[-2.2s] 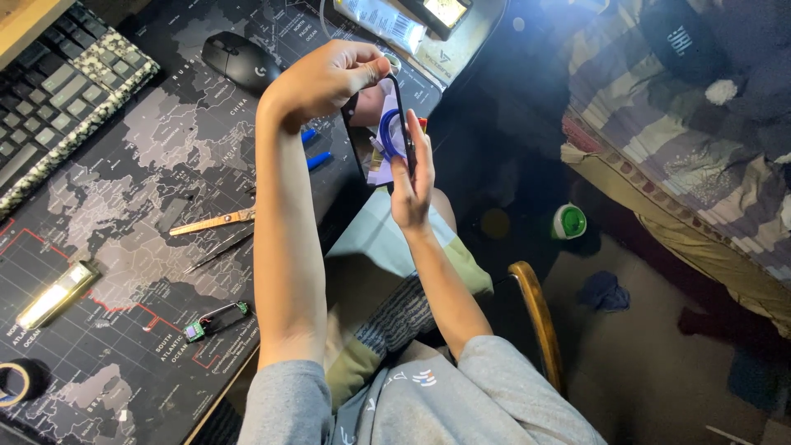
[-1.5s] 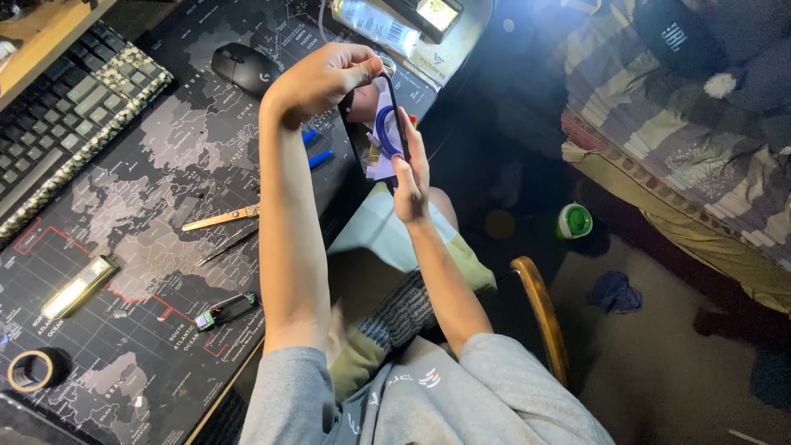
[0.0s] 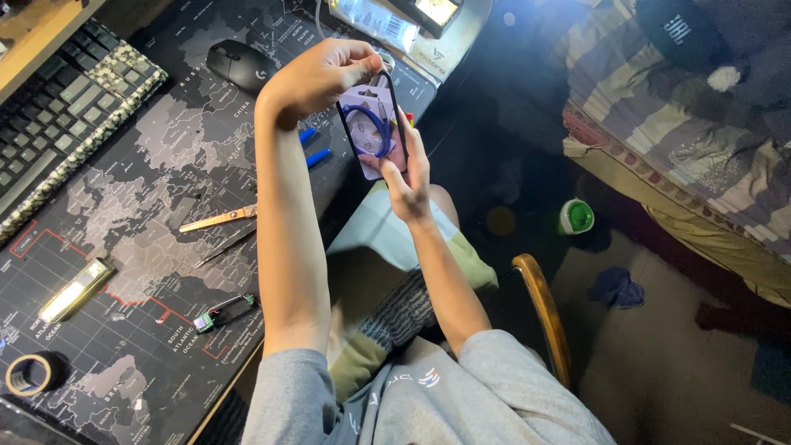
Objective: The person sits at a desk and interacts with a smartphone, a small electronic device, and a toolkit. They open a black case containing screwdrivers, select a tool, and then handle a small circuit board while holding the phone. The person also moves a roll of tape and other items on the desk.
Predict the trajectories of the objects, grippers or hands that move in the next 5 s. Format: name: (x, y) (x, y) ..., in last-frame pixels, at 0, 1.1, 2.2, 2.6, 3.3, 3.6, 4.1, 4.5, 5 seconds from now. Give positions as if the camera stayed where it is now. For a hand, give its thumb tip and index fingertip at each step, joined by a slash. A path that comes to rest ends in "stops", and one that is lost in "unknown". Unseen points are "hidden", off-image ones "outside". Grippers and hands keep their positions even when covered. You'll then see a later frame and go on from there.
black smartphone with charging cable: (372, 126) (372, 124) (372, 125) (373, 124) (373, 125) (376, 124) (391, 121) stops
left hand: (381, 62)/(384, 81) (381, 61)/(384, 80) (381, 60)/(380, 83) (381, 61)/(379, 83) (377, 61)/(387, 75) (374, 68)/(391, 65) (364, 89)/(403, 58) stops
right hand: (385, 158)/(396, 111) (379, 159)/(399, 109) (391, 156)/(398, 111) (393, 157)/(398, 111) (398, 160)/(400, 108) (402, 155)/(402, 109) (433, 141)/(411, 110) stops

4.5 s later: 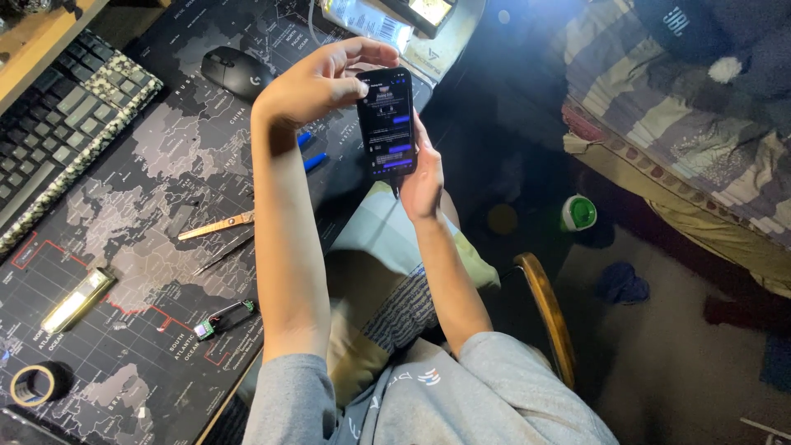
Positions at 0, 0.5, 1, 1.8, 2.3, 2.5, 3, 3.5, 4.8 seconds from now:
left hand: (357, 91)/(397, 60) (359, 90)/(395, 59) (377, 105)/(404, 65) (380, 95)/(403, 66) (374, 83)/(401, 70) (372, 82)/(400, 70) (374, 93)/(399, 70) (368, 102)/(400, 74) (378, 109)/(403, 65)
right hand: (427, 141)/(408, 108) (424, 140)/(409, 109) (419, 142)/(407, 110) (411, 144)/(397, 117) (410, 129)/(388, 121) (411, 126)/(389, 122) (412, 124)/(390, 126) (415, 123)/(390, 119) (408, 127)/(390, 116)

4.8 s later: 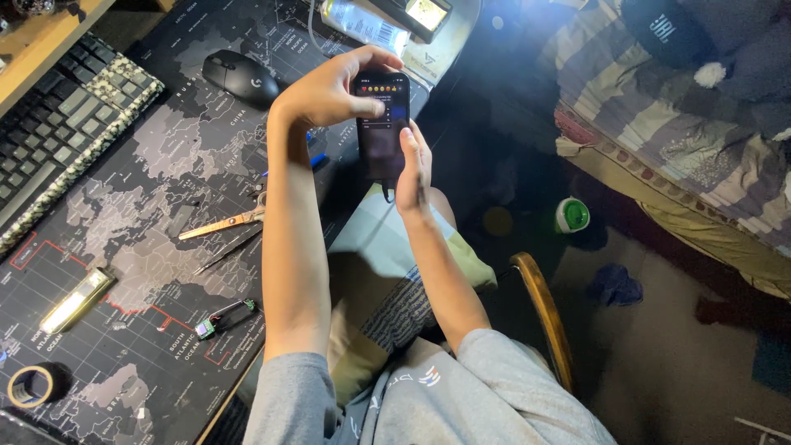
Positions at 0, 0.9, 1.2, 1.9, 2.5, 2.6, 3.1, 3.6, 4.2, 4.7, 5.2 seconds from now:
black smartphone with charging cable: (383, 126) (381, 133) (375, 133) (363, 134) (363, 124) (359, 120) (355, 124) stops
small green circuit board in black frame: (225, 319) (225, 319) (225, 319) (225, 321) (229, 270) (238, 247) (281, 278) (321, 288) (318, 287) (323, 293) (314, 292)
left hand: (377, 111)/(401, 69) (392, 38)/(383, 40) (377, 72)/(355, 43) (218, 333)/(199, 326) (235, 282)/(206, 253) (239, 262)/(207, 224) (258, 289)/(260, 243) (292, 280)/(316, 250) (294, 280)/(324, 249) (306, 290)/(331, 262) (297, 294)/(316, 266)
right hand: (406, 129)/(388, 118) (383, 121)/(382, 127) (387, 112)/(374, 118) (386, 129)/(363, 106) (381, 146)/(370, 94) (375, 138)/(367, 88) (375, 135)/(359, 93) (381, 139)/(367, 99) (375, 152)/(365, 99) (375, 149)/(363, 96) (373, 145)/(364, 97)

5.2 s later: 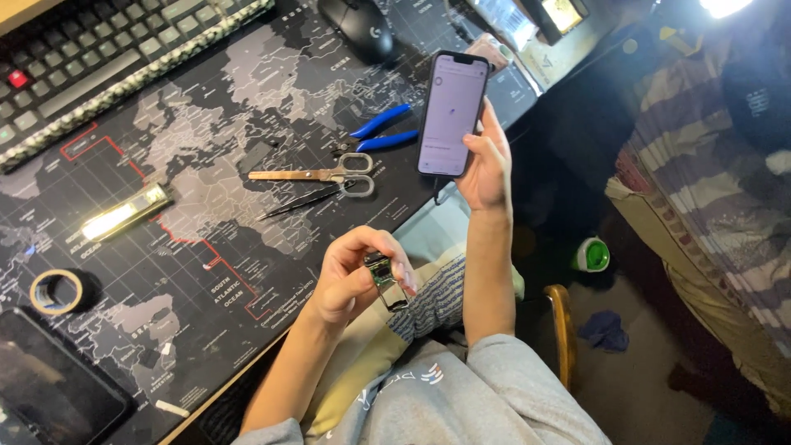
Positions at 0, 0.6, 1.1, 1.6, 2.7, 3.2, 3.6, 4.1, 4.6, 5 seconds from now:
black smartphone with charging cable: (452, 115) (464, 147) (470, 152) (481, 149) (474, 158) (471, 163) (478, 164) (481, 166) (467, 160) (463, 158)
small green circuit board in black frame: (387, 281) (413, 220) (437, 222) (428, 220) (421, 226) stops
left hand: (372, 279)/(391, 253) (406, 220)/(403, 191) (433, 219)/(429, 193) (420, 217)/(417, 191) (410, 214)/(420, 188) stops
right hand: (466, 139)/(471, 86) (495, 138)/(485, 103) (511, 133)/(493, 108) (494, 171)/(501, 109) (508, 132)/(487, 121) (496, 133)/(483, 119) (488, 133)/(484, 128) (492, 132)/(485, 130) (503, 133)/(481, 114) (498, 137)/(484, 116)

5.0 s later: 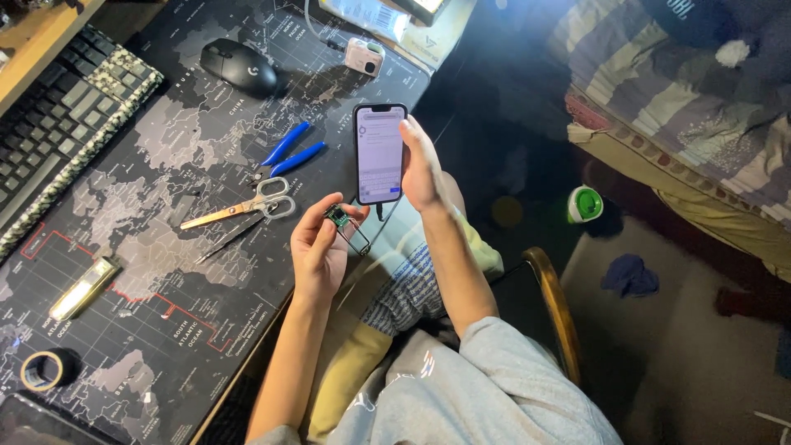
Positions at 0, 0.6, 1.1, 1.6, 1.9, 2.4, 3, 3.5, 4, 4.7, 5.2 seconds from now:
small battery with red cap: hidden hidden hidden hidden hidden hidden (433, 122) (424, 133) (424, 134) (430, 130) (416, 128)
left hand: (330, 221)/(337, 194) (334, 224)/(339, 198) (330, 226)/(333, 199) (333, 225)/(335, 199) (344, 225)/(350, 205) (345, 226)/(351, 207) (347, 225)/(353, 203) (348, 226)/(354, 204) (348, 226)/(352, 204) (348, 225)/(352, 203) (334, 222)/(341, 201)
right hand: (400, 124)/(387, 109) (406, 126)/(388, 114) (401, 150)/(382, 118) (408, 153)/(399, 113) (406, 156)/(396, 114) (403, 173)/(394, 118) (409, 151)/(419, 110) (395, 154)/(391, 144) (392, 156)/(388, 143) (401, 164)/(402, 135) (387, 194)/(396, 141)

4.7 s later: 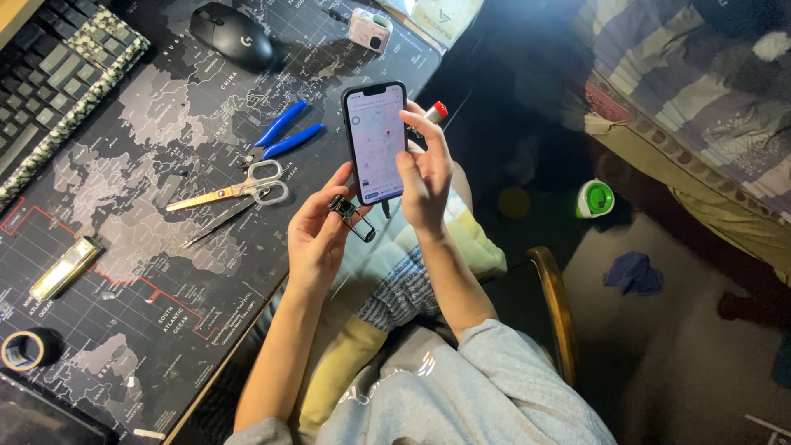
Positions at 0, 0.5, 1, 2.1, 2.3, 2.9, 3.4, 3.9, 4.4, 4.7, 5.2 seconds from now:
black smartphone with charging cable: (377, 142) (364, 138) (364, 139) (367, 149) (368, 151) (363, 137) (365, 134) (350, 103) (320, 106) stops
small green circuit board in black frame: (352, 218) (342, 215) (341, 215) (343, 213) (346, 214) (350, 212) (352, 215) (329, 218) (301, 230) (281, 231) (181, 309)
small battery with red cap: (434, 115) (418, 112) (415, 117) (422, 123) (423, 122) (428, 119) (421, 114) (384, 63) (343, 73) (280, 109) (167, 236)
left hand: (340, 215)/(346, 190) (325, 211)/(334, 188) (323, 211)/(331, 187) (325, 208)/(335, 181) (328, 208)/(337, 180) (339, 207)/(338, 177) (345, 209)/(348, 182) (311, 211)/(316, 180) (277, 219)/(304, 187) (256, 221)/(279, 190) (202, 295)/(165, 269)
right hand: (400, 151)/(402, 119) (383, 183)/(396, 125) (376, 199)/(389, 136) (380, 204)/(394, 122) (377, 184)/(398, 116) (386, 142)/(401, 126) (392, 139)/(400, 131) (373, 101)/(358, 83) (331, 95)/(323, 97) (279, 133)/(256, 123) (180, 255)/(140, 224)

